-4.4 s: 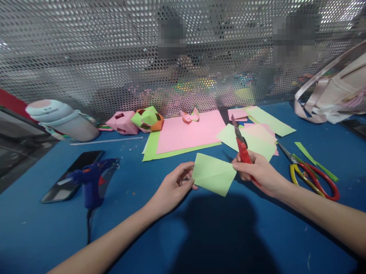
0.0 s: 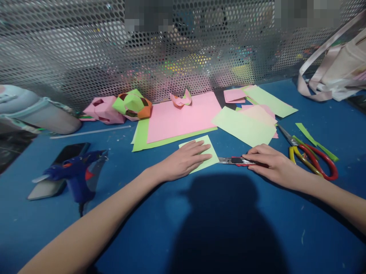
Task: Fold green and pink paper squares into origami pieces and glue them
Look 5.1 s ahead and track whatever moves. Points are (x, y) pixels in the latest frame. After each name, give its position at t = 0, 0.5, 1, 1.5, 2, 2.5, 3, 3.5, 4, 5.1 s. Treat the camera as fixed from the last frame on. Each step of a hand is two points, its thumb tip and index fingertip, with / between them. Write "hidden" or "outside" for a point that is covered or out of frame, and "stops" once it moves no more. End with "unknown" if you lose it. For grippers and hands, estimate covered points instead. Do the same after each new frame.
red utility knife: (243, 161) (243, 163) (240, 164) (239, 165) (240, 171) (237, 171) (236, 172) (234, 173) (228, 175) (225, 176)
right hand: (253, 166)/(241, 157) (251, 167)/(239, 159) (250, 169)/(237, 161) (248, 170)/(237, 162) (250, 177)/(238, 167) (247, 179)/(236, 167) (244, 179)/(233, 169) (243, 181)/(231, 171) (238, 182)/(225, 172) (235, 185)/(223, 174)

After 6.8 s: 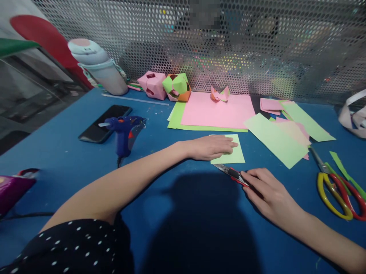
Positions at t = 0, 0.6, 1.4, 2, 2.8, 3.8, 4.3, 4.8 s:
red utility knife: (237, 177) (237, 187) (241, 188) stops
small light green paper square: (228, 150) (227, 150) (226, 150) (229, 151) (228, 150) (228, 151) (231, 147) (295, 122)
left hand: (223, 155)/(233, 156) (224, 154)/(235, 155) (220, 149)/(227, 134) (220, 149)/(230, 132) (220, 150)/(230, 133) (219, 149)/(231, 133) (221, 147)/(230, 123) (238, 132)/(241, 122)
right hand: (249, 189)/(240, 175) (250, 197)/(240, 181) (242, 134)/(238, 127) (239, 126)/(235, 127) (235, 133)/(233, 127) (235, 134)/(231, 129) (242, 141)/(237, 124) (308, 119)/(307, 109)

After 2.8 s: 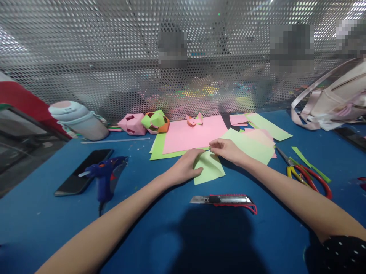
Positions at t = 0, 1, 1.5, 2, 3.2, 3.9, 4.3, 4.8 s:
small light green paper square: (208, 167) (208, 168) (209, 164) (258, 129) (258, 134) (254, 136) stops
light green rectangular paper sheet: (249, 145) (249, 145) (249, 145) (249, 145) (246, 155) (243, 159) stops
left hand: (201, 169)/(206, 152) (200, 169)/(207, 152) (201, 166)/(203, 144) (213, 149)/(214, 140) (230, 158)/(232, 144) (231, 142)/(240, 131) (231, 138)/(242, 132) (236, 138)/(235, 134)
right hand: (211, 150)/(209, 146) (211, 152)/(208, 148) (217, 156)/(210, 143) (266, 125)/(263, 118) (264, 130)/(264, 123) (254, 132)/(255, 128) stops

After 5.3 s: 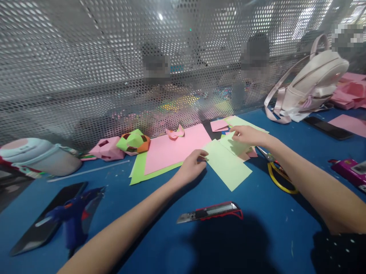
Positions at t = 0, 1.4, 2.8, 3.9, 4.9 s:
light green rectangular paper sheet: (228, 164) (222, 164) (220, 182) (192, 168) (194, 179)
left hand: (205, 163)/(209, 156) (204, 150)/(203, 148) (203, 155)/(200, 153) (177, 166)/(173, 157) (182, 172)/(183, 164)
right hand: (234, 138)/(229, 133) (232, 171)/(230, 169) (223, 156)/(221, 160) (213, 151)/(216, 143) (207, 157)/(207, 157)

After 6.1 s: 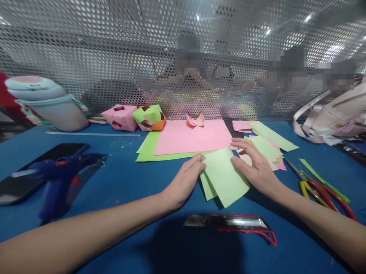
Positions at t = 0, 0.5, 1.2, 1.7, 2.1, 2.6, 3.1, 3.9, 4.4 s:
light green rectangular paper sheet: (225, 177) (220, 181) (219, 183) (219, 183) (219, 184) (215, 184) (205, 169) (218, 167) (217, 166)
left hand: (206, 166)/(204, 171) (208, 161)/(206, 166) (207, 159)/(204, 153) (207, 159)/(207, 157) (208, 159)/(207, 159) (206, 158)/(202, 161) (196, 152)/(192, 154) (201, 166)/(197, 164) (202, 168)/(201, 170)
right hand: (233, 160)/(228, 149) (231, 159)/(232, 164) (231, 163)/(230, 163) (232, 162)/(231, 165) (232, 162)/(230, 164) (228, 166)/(230, 153) (231, 159)/(230, 152) (239, 164)/(227, 157) (229, 182)/(222, 183)

